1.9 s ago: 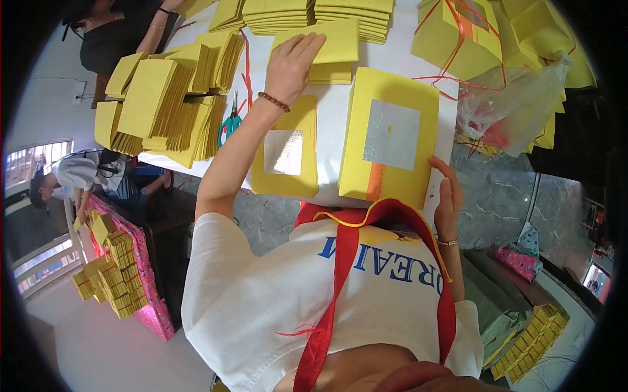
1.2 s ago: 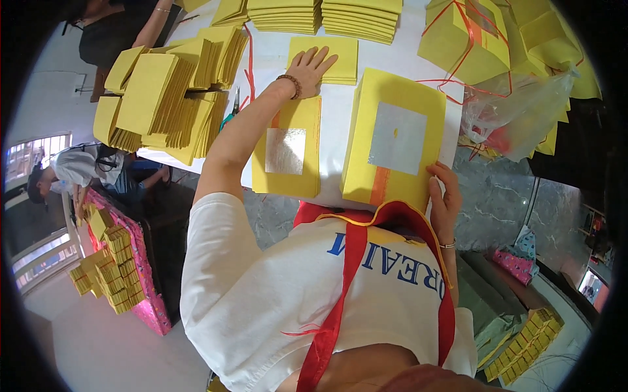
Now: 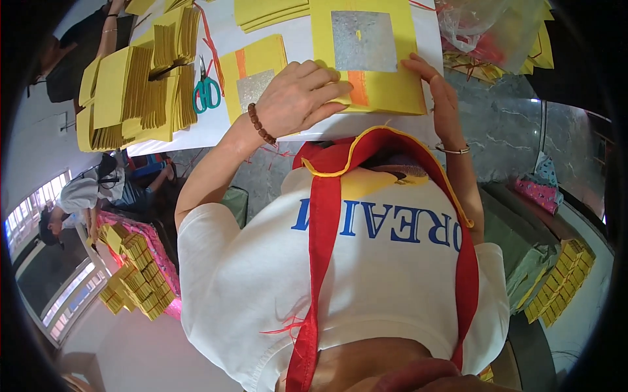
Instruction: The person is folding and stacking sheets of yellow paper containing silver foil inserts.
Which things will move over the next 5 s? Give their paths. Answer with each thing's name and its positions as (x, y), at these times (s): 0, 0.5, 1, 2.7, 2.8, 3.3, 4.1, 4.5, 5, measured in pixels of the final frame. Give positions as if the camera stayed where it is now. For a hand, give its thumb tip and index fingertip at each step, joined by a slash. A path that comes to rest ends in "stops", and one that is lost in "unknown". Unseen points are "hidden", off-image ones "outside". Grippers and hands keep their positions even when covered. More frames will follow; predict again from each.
yellow paper sheaf with silver foil: (364, 47) (363, 44) (364, 45) (364, 40) (362, 39) (363, 75) (362, 52) stops
left hand: (337, 106)/(349, 86) (352, 113)/(334, 56) (343, 119)/(344, 78) (341, 98)/(346, 80) (321, 78)/(341, 53) (321, 103)/(336, 88) (333, 56)/(322, 60) (364, 84)/(369, 47) (377, 98)/(378, 54)
right hand: (429, 74)/(406, 66) (429, 75)/(412, 45) (416, 95)/(406, 69) (400, 92)/(401, 79) (405, 88)/(402, 75) (400, 111)/(396, 99) (402, 64)/(402, 53) (402, 64)/(401, 56) (392, 75)/(407, 47)

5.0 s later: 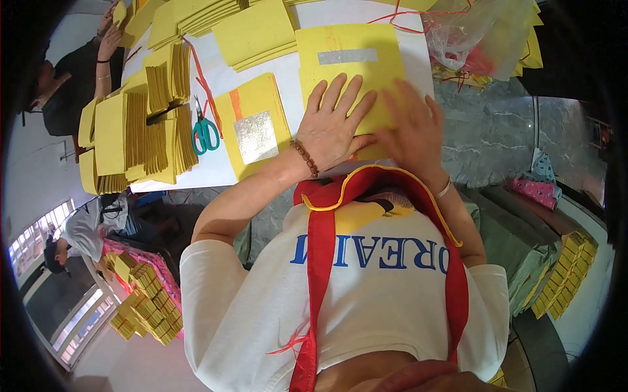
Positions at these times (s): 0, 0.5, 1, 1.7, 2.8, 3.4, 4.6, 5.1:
yellow paper sheaf with silver foil: (355, 98) (356, 97) (256, 13) (266, 37) (257, 36) stops
yellow paper sheaf with silver foil: (348, 46) (348, 46) (348, 46) (348, 46) (354, 95) (352, 90) (354, 126) (353, 99)
left hand: (370, 139)/(369, 95) (368, 128)/(369, 92) (246, 42)/(249, 10) (266, 61)/(270, 28) (340, 152)/(342, 136) (330, 130)/(328, 131) (316, 153)/(339, 133) (320, 114)/(316, 107)
right hand: (385, 119)/(398, 88) (396, 130)/(387, 99) (426, 108)/(418, 91) (404, 117)/(402, 102) (407, 111)/(393, 107) (423, 101)/(394, 101) (394, 153)/(390, 136) (392, 107)/(399, 79)

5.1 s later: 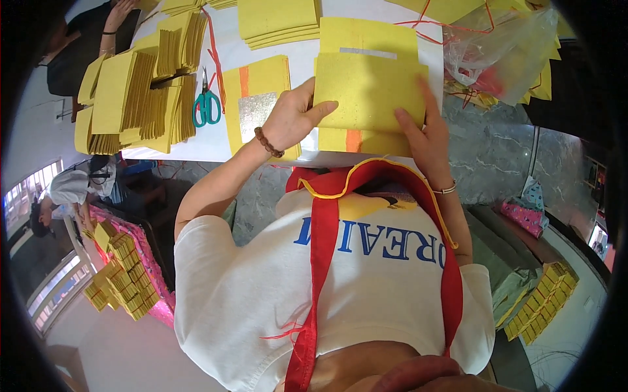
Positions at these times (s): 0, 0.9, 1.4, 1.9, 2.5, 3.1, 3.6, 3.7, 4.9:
yellow paper sheaf with silver foil: (369, 91) (367, 95) (366, 93) (378, 51) (287, 13) (286, 17) (277, 7) (272, 16) (272, 16)
yellow paper sheaf with silver foil: (368, 37) (368, 37) (368, 37) (368, 37) (368, 37) (368, 37) (368, 37) (368, 37) (372, 85)
left hand: (331, 102)/(328, 95) (376, 149)/(390, 102) (369, 136)/(382, 94) (347, 74)/(379, 46) (285, 25)/(298, 5) (282, 42)/(297, 10) (283, 36)/(292, 5) (298, 53)/(308, 24) (339, 120)/(337, 118)
right hand: (405, 107)/(415, 82) (395, 109)/(401, 88) (385, 135)/(397, 101) (443, 91)/(434, 70) (428, 101)/(428, 84) (424, 105)/(424, 89) (404, 126)/(403, 109) (403, 125)/(402, 111) (433, 111)/(406, 107)

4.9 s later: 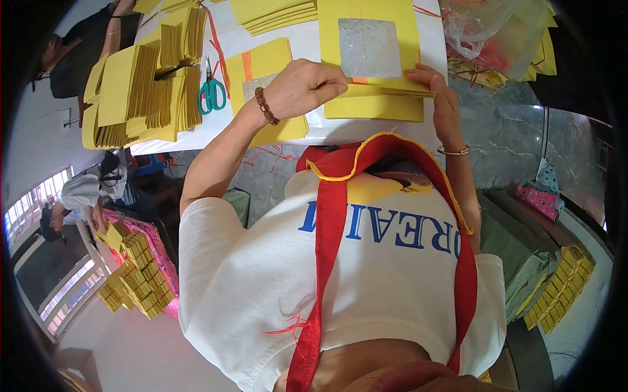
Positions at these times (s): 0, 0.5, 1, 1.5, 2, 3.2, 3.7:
yellow paper sheaf with silver foil: (370, 49) (368, 50) (369, 50) (372, 61) (374, 63) (376, 59) (373, 64)
left hand: (341, 89)/(340, 88) (337, 87)/(334, 90) (339, 87)/(338, 90) (312, 81)/(343, 62) (330, 71)/(311, 86) (380, 90)/(394, 70) (388, 104)/(396, 63)
right hand: (436, 76)/(409, 76) (444, 81)/(411, 73) (413, 89)/(409, 75) (412, 94)/(415, 74) (407, 83)/(410, 66) (403, 76)/(406, 59) (407, 79)/(414, 61)

